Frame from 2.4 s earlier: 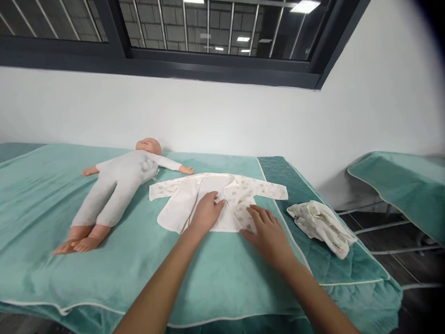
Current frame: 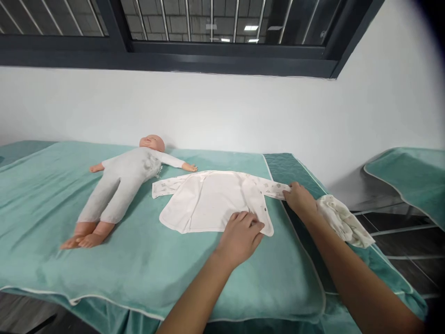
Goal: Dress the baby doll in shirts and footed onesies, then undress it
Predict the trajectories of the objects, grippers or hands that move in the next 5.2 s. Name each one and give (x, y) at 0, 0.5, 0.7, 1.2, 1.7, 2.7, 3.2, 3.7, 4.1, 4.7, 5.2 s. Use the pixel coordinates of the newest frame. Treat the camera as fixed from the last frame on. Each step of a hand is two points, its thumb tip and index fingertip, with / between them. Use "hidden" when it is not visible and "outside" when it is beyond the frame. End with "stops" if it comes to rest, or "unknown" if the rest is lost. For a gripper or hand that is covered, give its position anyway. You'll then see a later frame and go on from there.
baby doll with white cloth body: (131, 170) (131, 170) (131, 170) (131, 170) (131, 170) (131, 170) (131, 170) (141, 170) (207, 172) (228, 187) (228, 180)
white patterned baby shirt: (218, 200) (220, 200) (221, 201) (223, 204) (221, 207) (221, 207) (221, 207) (221, 207) (221, 207) (221, 207) (206, 214)
left hand: (264, 233)/(265, 228) (265, 231)/(263, 228) (265, 232)/(262, 230) (278, 234)/(275, 232) (279, 239)/(283, 231) (184, 238)/(189, 235) (101, 184)/(103, 184) (119, 168)/(129, 173) (190, 174)/(198, 177) (211, 189)/(218, 198) (199, 188)/(198, 185)
right hand: (286, 189)/(290, 186) (256, 180)/(257, 178) (246, 179)/(249, 180) (250, 174)/(250, 174) (240, 187)/(241, 175) (233, 210)/(228, 195) (159, 151)/(172, 146) (151, 145)/(166, 143) (213, 141)/(228, 138) (234, 157)/(244, 149) (192, 179)/(195, 175)

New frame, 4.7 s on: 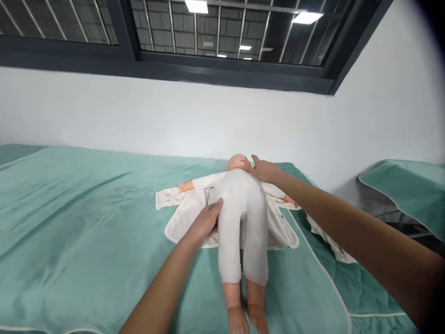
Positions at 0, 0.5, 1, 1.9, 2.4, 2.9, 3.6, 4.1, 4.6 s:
white patterned baby shirt: (240, 218) (209, 222) (210, 218) (210, 219) (210, 217) (212, 213) (267, 218) (221, 188) (214, 189)
left hand: (223, 199)/(229, 209) (206, 198)/(205, 195) (190, 192)/(191, 191) (197, 191)/(198, 194) (190, 190)/(190, 188) (193, 192)/(192, 195) (219, 174)/(220, 178) (247, 206)/(252, 204) (203, 204)/(202, 202)
right hand: (243, 166)/(251, 158) (199, 188)/(202, 184) (203, 187)/(206, 183) (204, 193)/(212, 191) (209, 176)/(210, 172) (268, 176)/(265, 183) (253, 184)/(248, 180) (249, 190)/(244, 184) (249, 190)/(244, 184)

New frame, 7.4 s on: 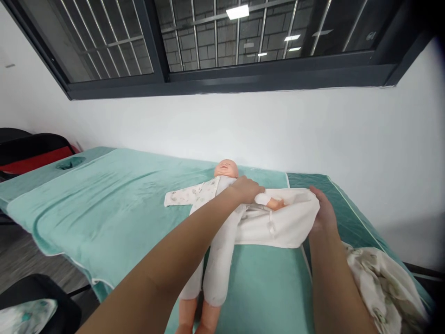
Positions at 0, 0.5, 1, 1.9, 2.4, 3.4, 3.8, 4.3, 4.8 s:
white patterned baby shirt: (257, 221) (252, 218) (228, 216) (214, 209) (222, 209) (211, 212) (221, 209) (219, 212) (219, 213)
left hand: (254, 199)/(258, 197) (251, 202)/(256, 193) (248, 192)/(251, 184) (184, 242)/(189, 234) (192, 248)/(193, 241) (184, 245)/(185, 250) (184, 244)/(185, 245) (184, 246)/(187, 246) (180, 242)/(183, 240)
right hand: (306, 185)/(300, 198) (279, 191)/(273, 183) (252, 215)/(239, 198) (231, 232)/(235, 207) (247, 245)/(254, 233) (234, 232)/(223, 220) (226, 252)/(214, 232) (244, 265)/(238, 250) (251, 262)/(250, 251)

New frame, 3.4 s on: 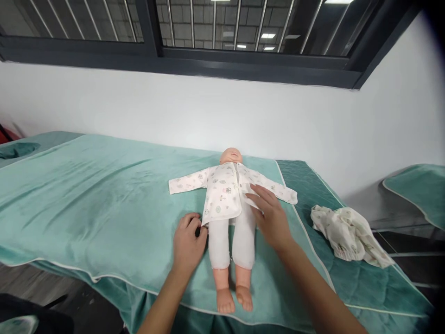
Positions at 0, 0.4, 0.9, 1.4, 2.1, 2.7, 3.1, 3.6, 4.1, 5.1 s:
baby doll with white cloth body: (230, 198) (230, 198) (230, 198) (230, 198) (232, 195) (240, 185) stops
white patterned baby shirt: (229, 190) (232, 190) (232, 191) (233, 193) (233, 190) (240, 181) stops
left hand: (201, 225)/(203, 230) (202, 224)/(203, 225) (203, 225)/(206, 225) (199, 222)/(201, 220) (215, 182)/(214, 184) (216, 172)/(219, 172) (210, 172)/(214, 171) (196, 171)/(199, 172) (191, 171)/(192, 173) (181, 175)/(179, 169)
right hand: (254, 204)/(244, 195) (248, 223)/(237, 206) (262, 231)/(256, 220) (270, 228)/(266, 220) (257, 181)/(253, 183) (264, 176)/(261, 173) (266, 179)/(264, 175) (268, 180)/(267, 177) (267, 182)/(267, 178) (274, 183)/(276, 181)

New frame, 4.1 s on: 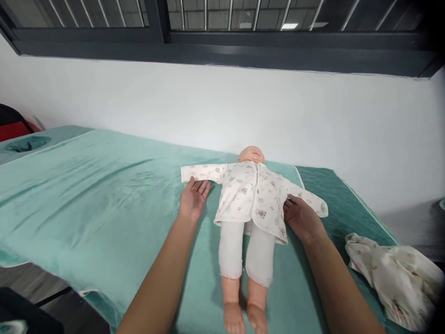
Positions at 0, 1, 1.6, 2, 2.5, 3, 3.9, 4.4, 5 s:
left hand: (195, 177)/(196, 179) (184, 180)/(181, 173) (184, 179)/(182, 174) (184, 180)/(181, 174) (180, 180)/(175, 175) (181, 181)/(175, 174) (205, 181)/(208, 178) (215, 184)/(218, 183) (239, 227)/(246, 214)
right hand: (287, 197)/(287, 191) (296, 199)/(299, 195) (308, 200)/(311, 197) (319, 198)/(316, 193) (332, 203)/(331, 196) (332, 200)/(349, 194) (262, 174)/(260, 163) (281, 241)/(284, 217) (291, 238)/(286, 223)

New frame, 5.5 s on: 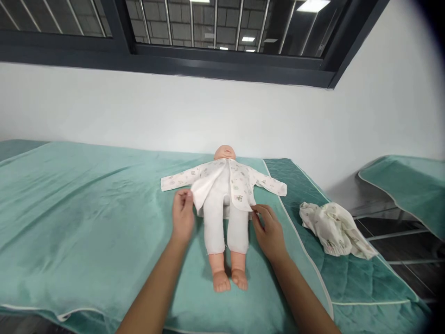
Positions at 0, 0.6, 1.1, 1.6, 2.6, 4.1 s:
white patterned baby shirt: (231, 184) (230, 184) (232, 184) (239, 189) stops
left hand: (190, 193)/(192, 194) (174, 193)/(168, 193) (192, 195)/(185, 189) (192, 192)/(191, 194) (194, 198)/(194, 193) (193, 203)/(194, 202)
right hand: (254, 214)/(249, 208) (238, 208)/(238, 200) (240, 206)/(238, 203) (289, 201)/(290, 205) (273, 206)/(270, 199) (281, 224)/(281, 209)

